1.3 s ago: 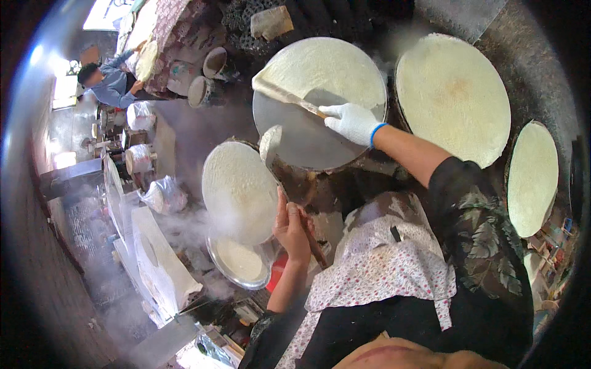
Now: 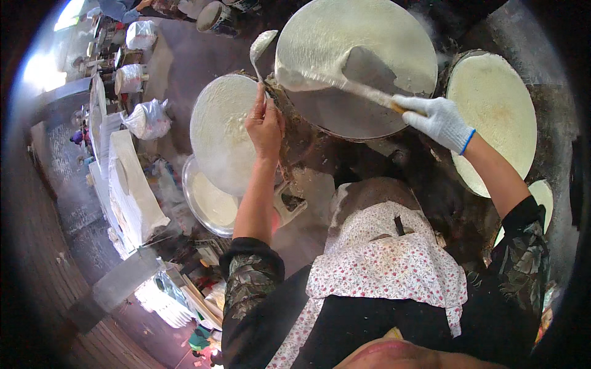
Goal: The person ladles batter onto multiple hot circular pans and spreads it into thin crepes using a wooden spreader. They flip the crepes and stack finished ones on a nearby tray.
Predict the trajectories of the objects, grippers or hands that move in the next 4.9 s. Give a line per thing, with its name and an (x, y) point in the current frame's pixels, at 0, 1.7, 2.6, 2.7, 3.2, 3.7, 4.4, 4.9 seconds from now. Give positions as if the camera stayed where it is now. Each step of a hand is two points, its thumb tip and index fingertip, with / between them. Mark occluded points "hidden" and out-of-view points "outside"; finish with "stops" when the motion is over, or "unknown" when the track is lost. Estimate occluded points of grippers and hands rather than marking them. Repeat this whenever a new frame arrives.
metal ladle with wooden handle: (262, 88) (214, 181) (267, 187) (272, 191) (293, 185) (298, 178) (259, 176) (259, 184)
long flat wooden spreader: (360, 90) (361, 114) (359, 100) (391, 107) (422, 88) (405, 94) (416, 103) (371, 95)
left hand: (270, 103)/(262, 86) (220, 201)/(212, 176) (271, 216)/(263, 186) (278, 218)/(269, 188) (299, 217)/(289, 185) (297, 211)/(292, 179) (262, 203)/(257, 176) (262, 206)/(258, 181)
right hand: (396, 102)/(388, 87) (345, 140)/(357, 117) (373, 153)/(375, 131) (393, 144)/(398, 125) (416, 130)/(419, 108) (393, 140)/(402, 125) (397, 132)/(407, 116) (383, 120)/(389, 103)

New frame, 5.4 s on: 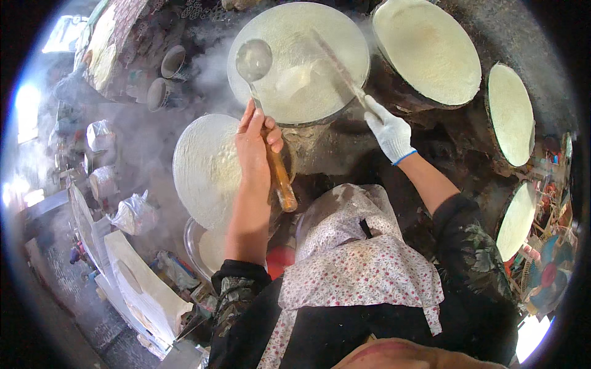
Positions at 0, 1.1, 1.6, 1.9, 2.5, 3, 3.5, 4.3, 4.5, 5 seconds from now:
metal ladle with wooden handle: (260, 111) (243, 176) (243, 180) (301, 165) (331, 138) (305, 128) (370, 156) (462, 142) (466, 145) (456, 124)
long flat wooden spreader: (344, 74) (327, 103) (294, 148) (371, 77) (394, 14) (468, 50) (529, 103) (550, 126) (552, 125) hidden
large thin crepe with browned center: (427, 51) (427, 51) (427, 51) (427, 51) (431, 55) (525, 83) (532, 125) (503, 112) (499, 111) (535, 110)
left hand: (258, 111)/(253, 97) (235, 179)/(235, 187) (231, 186)/(231, 205) (285, 172)/(285, 192) (313, 148)/(329, 144) (292, 135)/(311, 121) (339, 164)/(371, 157) (450, 153)/(463, 135) (453, 153)/(470, 137) (442, 126)/(461, 118)
right hand: (362, 121)/(361, 103) (344, 150)/(345, 131) (323, 175)/(316, 157) (377, 140)/(376, 127) (376, 64)/(385, 63) unknown

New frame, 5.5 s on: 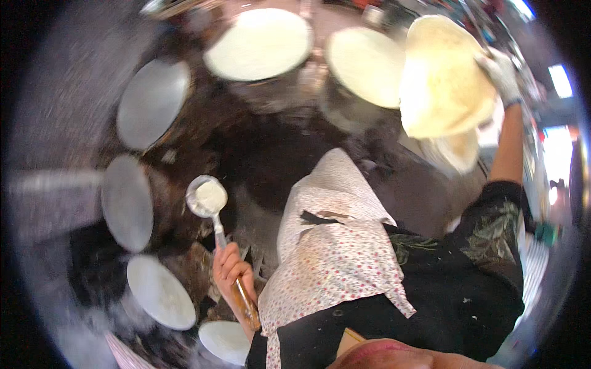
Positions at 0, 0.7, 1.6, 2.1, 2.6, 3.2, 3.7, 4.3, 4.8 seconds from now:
metal ladle with wooden handle: (221, 240) (220, 241) (320, 337) (339, 321) outside outside outside (125, 201) (150, 165)
long flat wooden spreader: (367, 75) (369, 137) (264, 294) (311, 327) outside outside (199, 324) (143, 138) (162, 136)
large thin crepe with browned center: (446, 78) (411, 129) hidden hidden hidden hidden hidden hidden hidden
left hand: (216, 249)/(218, 249) (211, 254)/(216, 263) (319, 340)/(313, 336) (337, 320)/(334, 320) outside outside outside (123, 202)/(124, 198) (153, 168)/(147, 162)
right hand: (477, 63)/(477, 59) (400, 155)/(403, 154) (292, 264)/(276, 268) (313, 311)/(310, 312) (322, 348)/(312, 350) (312, 368)/outside (233, 302)/(217, 300) (173, 138)/(165, 133) (183, 144)/(181, 135)

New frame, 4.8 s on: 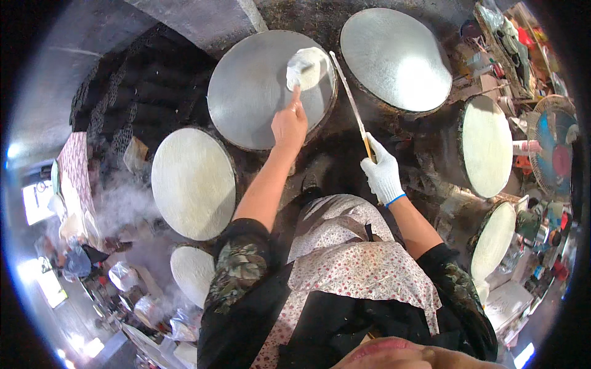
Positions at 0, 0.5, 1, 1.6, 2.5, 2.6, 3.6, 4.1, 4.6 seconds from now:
metal ladle with wooden handle: (297, 97) (208, 74) (225, 148) (221, 154) (227, 167) (229, 169) (252, 197) (210, 159) (245, 173)
long flat wooden spreader: (353, 103) (304, 83) (328, 91) (277, 68) (259, 82) (256, 87) (256, 91) (257, 104) (274, 113)
left hand: (298, 107)/(297, 87) (216, 78)/(201, 63) (226, 160)/(220, 138) (227, 173)/(218, 151) (236, 183)/(223, 165) (239, 184)/(223, 167) (269, 210)/(247, 200) (221, 164)/(206, 152) (257, 189)/(244, 176)
right hand: (366, 161)/(369, 137) (310, 129)/(318, 115) (322, 115)/(328, 101) (296, 105)/(300, 89) (293, 98)/(287, 86) (291, 100)/(281, 89) (292, 91)/(284, 86) (290, 96)/(279, 94) (323, 104)/(309, 99)

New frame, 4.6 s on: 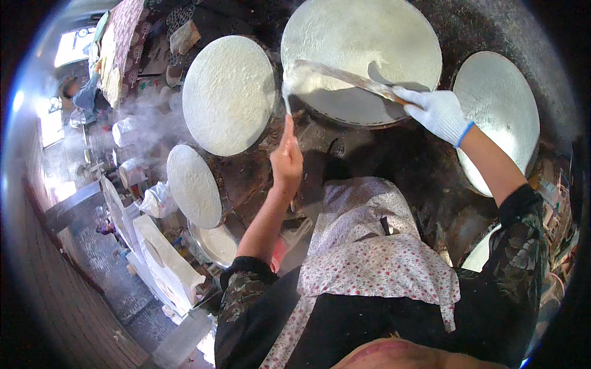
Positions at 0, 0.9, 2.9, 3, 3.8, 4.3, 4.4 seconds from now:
metal ladle with wooden handle: (289, 120) (207, 154) (300, 145) (300, 145) (346, 129) (263, 137) (265, 133)
long flat wooden spreader: (356, 80) (380, 89) (423, 109) (414, 100) (388, 111) (365, 114) (401, 121)
left hand: (291, 142)/(286, 121) (212, 173)/(199, 143) (295, 170)/(292, 129) (295, 170)/(292, 129) (346, 124)/(350, 110) (251, 138)/(265, 132) (253, 133)/(268, 124)
right hand: (408, 109)/(398, 92) (368, 128)/(379, 106) (406, 147)/(416, 135) (402, 145)/(411, 132) (393, 147)/(400, 131) (379, 162)/(389, 146) (380, 168)/(394, 155)

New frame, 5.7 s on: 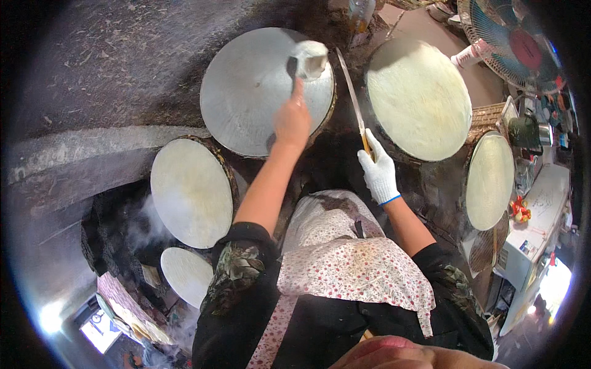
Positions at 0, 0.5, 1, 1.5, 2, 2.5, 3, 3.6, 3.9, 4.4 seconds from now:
metal ladle with wooden handle: (297, 97) (184, 114) (209, 172) (219, 178) (229, 180) (248, 181) (251, 185) (249, 194) (252, 196) (208, 163)
long flat wooden spreader: (355, 101) (315, 87) (297, 82) (270, 76) (300, 58) (255, 86) (274, 84) (245, 102) (245, 66) (240, 113)
left hand: (299, 99)/(297, 76) (188, 109)/(187, 100) (215, 185)/(204, 165) (225, 194)/(213, 174) (241, 197)/(224, 178) (261, 196)/(240, 180) (265, 199)/(245, 186) (263, 202)/(243, 190) (264, 205)/(246, 195) (217, 169)/(202, 159)
right hand: (361, 156)/(367, 135) (322, 124)/(329, 107) (310, 116)/(313, 99) (298, 109)/(299, 99) (302, 94)/(300, 87) (294, 100)/(285, 95) (297, 90)/(290, 85) (283, 108)/(274, 104) (280, 94)/(272, 88) (280, 110)/(270, 107)

